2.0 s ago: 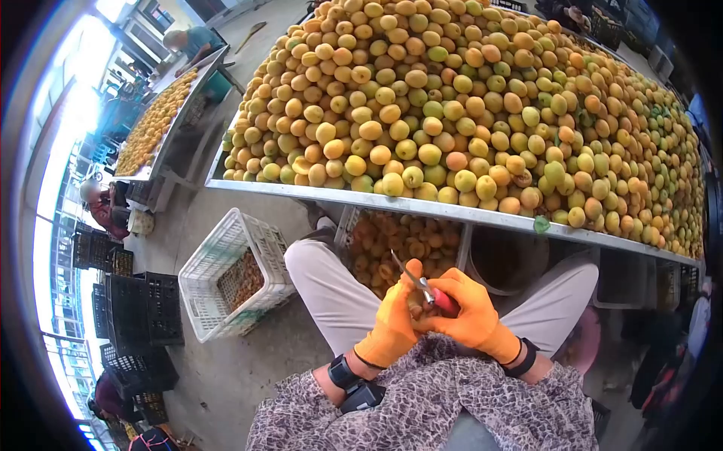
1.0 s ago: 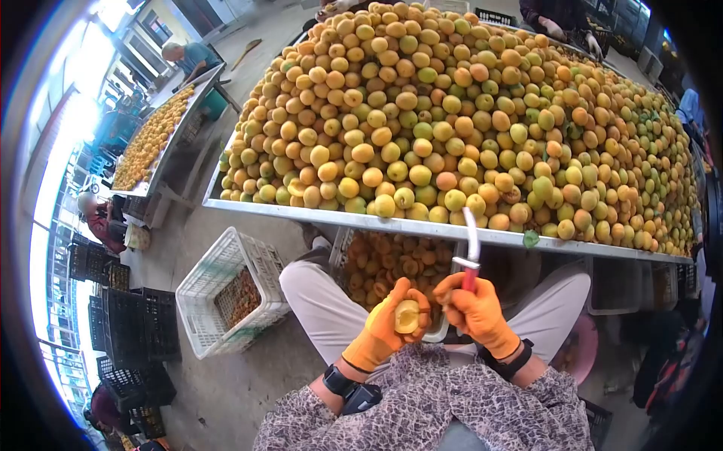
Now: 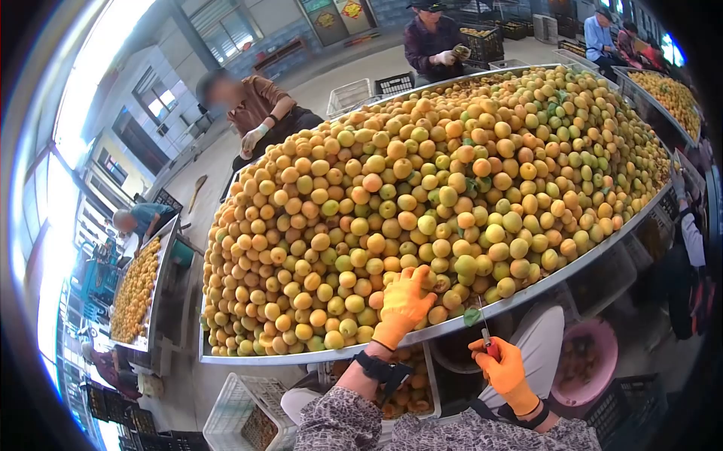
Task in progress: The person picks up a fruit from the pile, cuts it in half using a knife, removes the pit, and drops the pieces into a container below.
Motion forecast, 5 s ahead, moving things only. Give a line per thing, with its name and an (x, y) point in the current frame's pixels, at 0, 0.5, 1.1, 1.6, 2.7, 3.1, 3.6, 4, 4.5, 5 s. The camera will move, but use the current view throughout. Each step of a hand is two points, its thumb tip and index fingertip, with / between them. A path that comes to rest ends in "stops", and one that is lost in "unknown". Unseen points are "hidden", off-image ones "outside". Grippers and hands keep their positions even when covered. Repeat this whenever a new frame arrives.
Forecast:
red-handled knife: (486, 334) (476, 324) (380, 403) (364, 413) (399, 450) (394, 444) (400, 440) (404, 435) (395, 428) (392, 428)
yellow-green apricot: (423, 280) (399, 303) (347, 384) (334, 391) (347, 450) (353, 443) (366, 443) (367, 437) (357, 430) (346, 434)
left hand: (435, 296)/(425, 273) (386, 294)/(403, 288) (321, 378)/(356, 361) (312, 390)/(350, 376) outside/(370, 432) outside/(375, 429) outside/(387, 426) outside/(369, 416) (365, 449)/(360, 414) outside/(347, 419)
right hand: (477, 355)/(473, 349) (475, 344)/(469, 346) (392, 418)/(392, 422) (374, 422)/(376, 433) (391, 450)/(374, 434) (392, 444)/(374, 429) (399, 440)/(373, 425) (398, 439)/(382, 425) (394, 437)/(408, 431) (391, 439)/(411, 427)

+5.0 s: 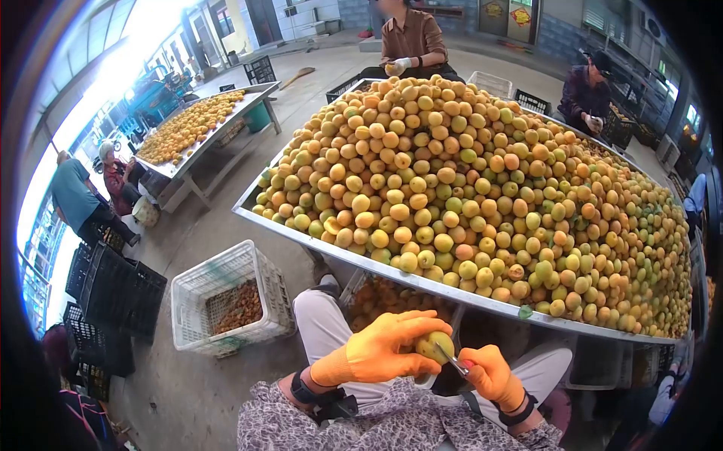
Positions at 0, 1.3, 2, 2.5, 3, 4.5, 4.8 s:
red-handled knife: (458, 364) (423, 333) (444, 303) (395, 329) (402, 338) (436, 323) (497, 317)
yellow-green apricot: (435, 347) hidden (386, 327) (393, 348) hidden (418, 334) hidden
left hand: (432, 373)/(448, 331) (412, 325)/(430, 315) (372, 302)/(395, 313) (387, 319)/(407, 328) (395, 307)/(416, 336) (398, 317)/(407, 333) (389, 302)/(392, 311)
right hand: (461, 373)/(467, 372) (410, 353)/(411, 325) (437, 318)/(432, 301) (397, 350)/(395, 319) (403, 356)/(402, 332) (435, 337)/(438, 318) (479, 323)/(481, 318)

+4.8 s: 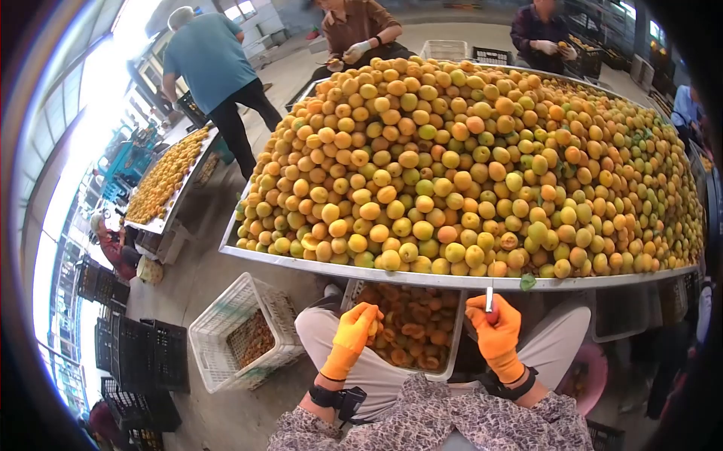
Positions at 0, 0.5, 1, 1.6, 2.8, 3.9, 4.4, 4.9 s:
red-handled knife: (489, 302) (539, 306) (572, 312) (562, 284) (453, 314) (473, 321) (458, 330) (447, 340)
orange blushed apricot: (474, 124) (474, 124) (474, 124) (496, 147) (439, 309) (416, 293) (410, 298) (404, 324)
left hand: (374, 309)/(381, 317) (410, 229)/(410, 225) (458, 146)/(457, 136) (498, 142)/(498, 137) (459, 327)/(460, 294) (445, 300)/(424, 277) (377, 290)/(424, 275) (409, 346)/(415, 301)
right hand: (470, 312)/(471, 307) (520, 313)/(519, 313) (558, 321)/(557, 315) (560, 296)/(560, 291) (474, 329)/(455, 347) (486, 330)/(484, 362) (468, 347)/(459, 358) (462, 353)/(454, 369)

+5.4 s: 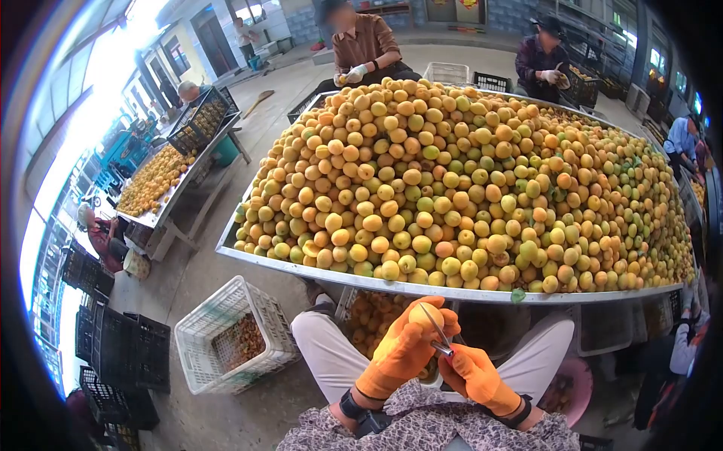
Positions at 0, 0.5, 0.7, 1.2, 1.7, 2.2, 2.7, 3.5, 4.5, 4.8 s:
red-handled knife: (442, 345) (454, 360) (453, 359) (461, 363) (463, 366) (457, 358) (486, 321) (487, 276) (457, 305) (465, 299)
orange blushed apricot: (426, 320) (436, 340) (436, 343) (445, 349) (444, 350) (435, 341) (424, 320) (454, 313) (441, 333) (446, 326)
left hand: (407, 327)/(441, 302) (438, 363)/(455, 318) (440, 372)/(449, 315) (449, 380)/(466, 331) (445, 379)/(461, 328) (441, 367)/(450, 322) (429, 332)/(443, 305) (419, 302)/(448, 297) (432, 326)/(431, 320) (421, 321)/(435, 321)
right hand: (458, 351)/(443, 372) (465, 366)/(437, 371) (463, 364)/(436, 371) (472, 367)/(442, 371) (471, 368)/(447, 371) (467, 362)/(457, 375) (460, 350)/(469, 329) (489, 300)/(450, 297) (440, 337)/(430, 325) (455, 322)/(438, 313)

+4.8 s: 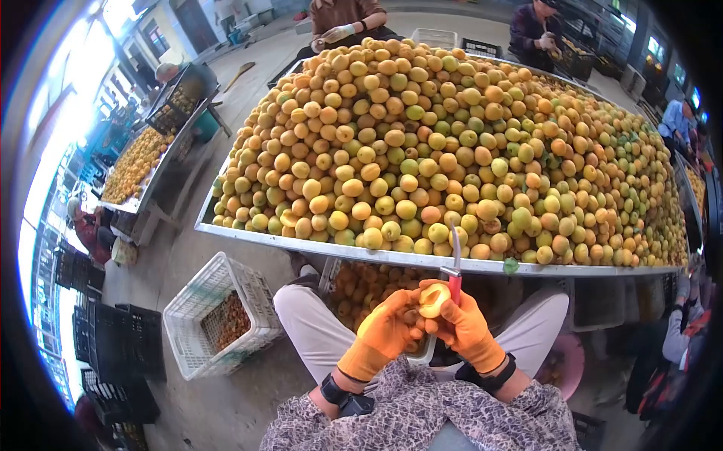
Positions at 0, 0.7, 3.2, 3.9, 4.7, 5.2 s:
red-handled knife: (454, 271) (508, 281) (537, 252) (438, 319) (429, 327) (462, 314)
orange blushed apricot: (434, 300) (481, 293) hidden hidden hidden hidden
golden apricot: hidden hidden (460, 222) (408, 318) (411, 328) (382, 289)
left hand: (406, 295)/(422, 294) (454, 278)/(467, 283) (446, 220)/(460, 203) (401, 336)/(423, 298) (404, 344)/(428, 308) (401, 309)/(397, 274)
right hand: (444, 297)/(425, 286) (493, 297)/(494, 288) (539, 270)/(518, 272) (451, 335)/(437, 343) (432, 340)/(435, 340) (470, 324)/(465, 343)

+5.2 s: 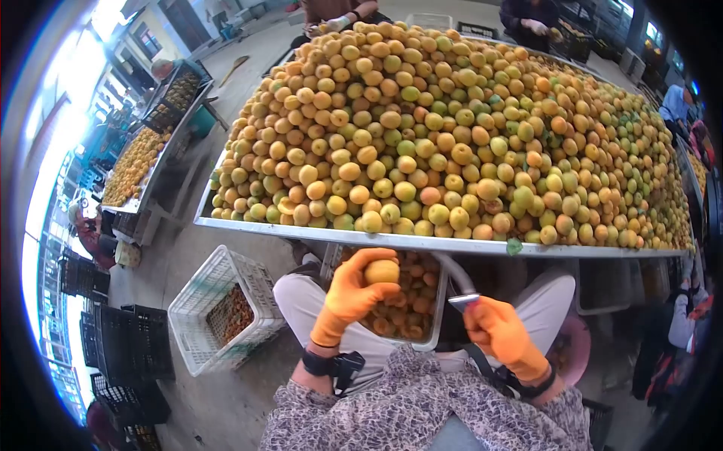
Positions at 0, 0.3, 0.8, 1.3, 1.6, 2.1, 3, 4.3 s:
red-handled knife: (464, 297) (438, 308) (442, 314) (452, 323) (449, 332) (450, 335) (441, 313) (440, 257)
golden apricot: (381, 273) (399, 281) (419, 295) (430, 308) (425, 319) (428, 320) (414, 298) (421, 294)
left hand: (402, 293)/(396, 257) (392, 294)/(415, 255) (417, 314)/(432, 268) (431, 331)/(453, 277) (440, 361)/(445, 297) (439, 352)/(441, 299) (433, 324)/(428, 278) (381, 292)/(389, 296)
right hand: (473, 307)/(469, 327) (453, 324)/(450, 336) (446, 329)/(446, 333) (449, 332)/(438, 326) (443, 339)/(439, 335) (444, 341)/(436, 339) (443, 328)/(445, 334) (442, 286)/(414, 266)

